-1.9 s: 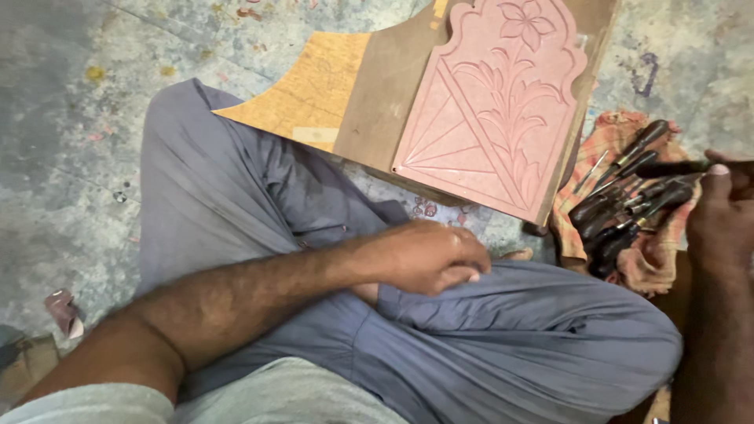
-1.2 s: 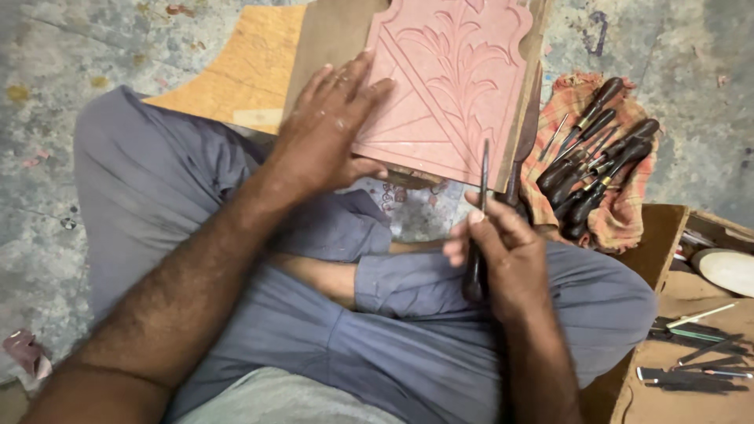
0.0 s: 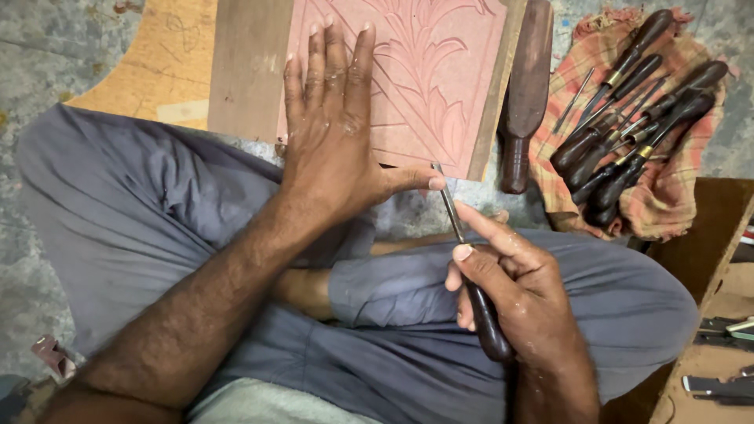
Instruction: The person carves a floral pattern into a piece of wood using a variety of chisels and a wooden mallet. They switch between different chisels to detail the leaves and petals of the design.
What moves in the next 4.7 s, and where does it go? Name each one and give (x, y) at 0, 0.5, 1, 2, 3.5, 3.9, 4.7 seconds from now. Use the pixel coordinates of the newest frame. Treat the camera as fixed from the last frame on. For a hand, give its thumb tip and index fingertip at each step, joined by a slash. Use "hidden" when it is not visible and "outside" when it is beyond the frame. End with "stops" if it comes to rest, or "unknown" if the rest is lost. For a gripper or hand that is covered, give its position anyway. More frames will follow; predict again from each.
dark-handled chisel with brass ferrule: (467, 259) (461, 255) (452, 244) (451, 241) (451, 231) (441, 217) (447, 219)
left hand: (440, 194)/(360, 29) (437, 192)/(361, 31) (425, 177)/(364, 28) (427, 177)/(355, 23) (420, 163)/(343, 8) (413, 151)/(336, 6) (419, 155)/outside
right hand: (463, 256)/(456, 209) (457, 254)/(452, 206) (446, 246)/(442, 196) (445, 244)/(442, 195) (447, 231)/(442, 181) (436, 218)/(430, 169) (443, 219)/(437, 169)

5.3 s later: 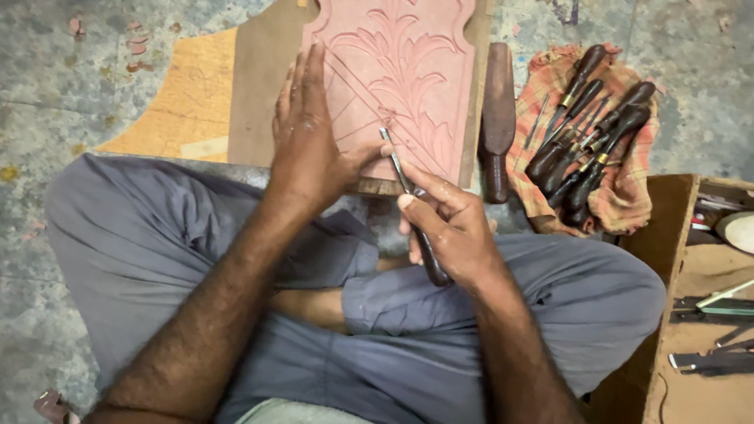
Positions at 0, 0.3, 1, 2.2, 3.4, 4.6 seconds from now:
dark-handled chisel with brass ferrule: (411, 206) (423, 203) (431, 187) (411, 165) (455, 157) (433, 177)
left hand: (386, 153)/(312, 43) (391, 154)/(303, 39) (401, 142)/(303, 8) (392, 129)/(313, 7) (369, 81)/outside (397, 139)/(315, 2)
right hand: (405, 204)/(401, 165) (419, 202)/(417, 161) (435, 205)/(435, 175) (413, 179)/(409, 157) (452, 177)/(461, 141) (439, 193)/(433, 166)

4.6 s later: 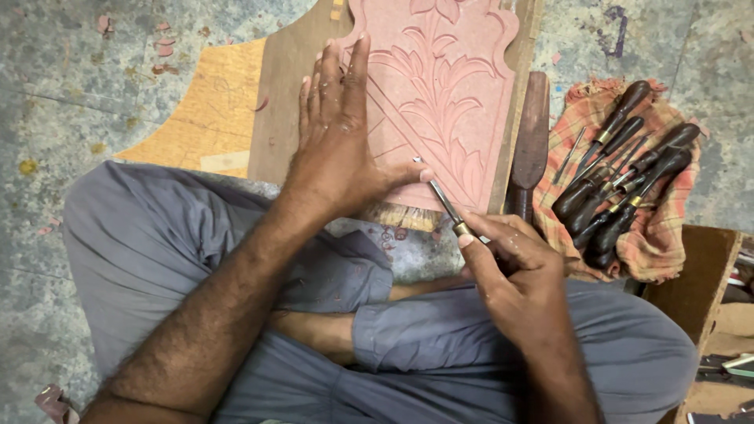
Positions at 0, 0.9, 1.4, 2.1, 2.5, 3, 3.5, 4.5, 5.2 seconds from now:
dark-handled chisel with brass ferrule: (461, 225) (440, 198) (466, 204) (439, 194) (433, 188) (425, 174) (420, 172) (453, 168) (425, 183)
left hand: (424, 179)/(354, 35) (411, 151)/(351, 24) (330, 58)/outside (414, 151)/(334, 10) (411, 142)/(335, 10) (405, 128)/(334, 5) (398, 125)/(327, 2) (331, 48)/outside (404, 141)/outside
right hand: (466, 243)/(462, 214) (446, 215)/(442, 189) (459, 225)/(474, 192) (447, 215)/(457, 193) (438, 207)/(446, 186) (432, 197)/(440, 176) (427, 193)/(435, 172) (461, 184)/(469, 162) (432, 206)/(440, 188)

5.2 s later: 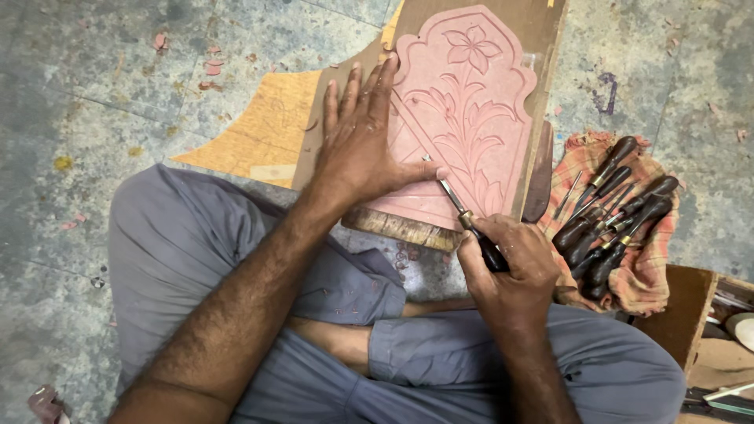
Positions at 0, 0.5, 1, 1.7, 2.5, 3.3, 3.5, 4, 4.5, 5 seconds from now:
dark-handled chisel with brass ferrule: (465, 218) (460, 216) (447, 199) (456, 202) (457, 203) (442, 185) (439, 180) (463, 163) (448, 185) (448, 185)
left hand: (442, 180)/(386, 57) (437, 176)/(388, 57) (425, 154)/(385, 56) (363, 85)/(338, 34) (431, 167)/(375, 70) (419, 150)/(374, 73) (415, 142)/(375, 73) (417, 144)/(375, 73) (422, 149)/(374, 34) (426, 159)/(366, 34)
right hand: (470, 238)/(480, 223) (466, 236)/(474, 220) (453, 215)/(460, 200) (463, 219)/(474, 201) (462, 217)/(469, 201) (448, 198)/(455, 180) (447, 195)/(451, 176) (469, 178)/(474, 161) (456, 202)/(462, 186) (455, 204)/(462, 186)

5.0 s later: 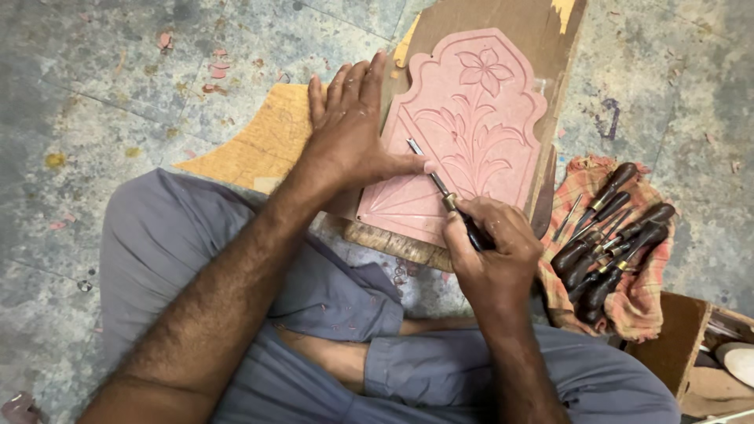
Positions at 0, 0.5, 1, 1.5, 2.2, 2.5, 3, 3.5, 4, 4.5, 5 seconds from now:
dark-handled chisel with brass ferrule: (450, 200) (448, 195) (445, 189) (571, 167) (505, 192) (492, 202) (474, 212) (460, 211) (457, 205) (451, 195) (447, 190)
left hand: (428, 173)/(375, 49) (422, 164)/(374, 51) (420, 157)/(370, 49) (357, 69)/(361, 56) (425, 156)/(378, 46) (412, 136)/(375, 49) (382, 93)/(364, 41) (431, 172)/(379, 46) (425, 164)/(379, 47) (423, 156)/(378, 45) (417, 150)/(369, 44)
right hand: (456, 219)/(464, 202) (456, 212)/(463, 197) (453, 204)/(459, 190) (585, 177)/(587, 165) (509, 217)/(522, 194) (494, 224)/(506, 203) (477, 234)/(487, 213) (466, 235)/(474, 213) (463, 224)/(468, 202) (459, 217)/(464, 194) (455, 210)/(462, 188)

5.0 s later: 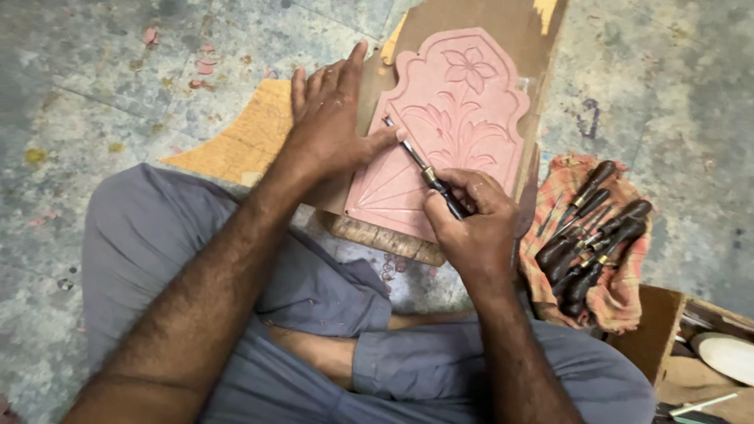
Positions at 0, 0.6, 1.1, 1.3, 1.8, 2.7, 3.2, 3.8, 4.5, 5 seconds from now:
dark-handled chisel with brass ferrule: (429, 175) (484, 182) (470, 180) (474, 178) (557, 155) (559, 178) (558, 189) (474, 289) (481, 283) (477, 283)
wooden board with pink carved panel: (426, 140) (426, 140) (426, 140) (426, 140) (433, 136) (453, 146) (451, 148) (444, 162) stops
left hand: (401, 141)/(355, 40) (386, 107)/(367, 47) (393, 122)/(388, 112) (388, 106)/(382, 96) (332, 65)/(309, 56) (339, 103)/(321, 111) (330, 96)/(320, 102) (444, 237)/(435, 130) (450, 251)/(424, 134) (446, 248)/(423, 136)
right hand: (437, 194)/(443, 174) (496, 201)/(496, 183) (480, 206)/(482, 182) (483, 202)/(486, 180) (542, 176)/(547, 166) (542, 199)/(548, 196) (540, 216)/(549, 214) (464, 303)/(477, 275) (481, 296)/(478, 271) (477, 297)/(473, 273)

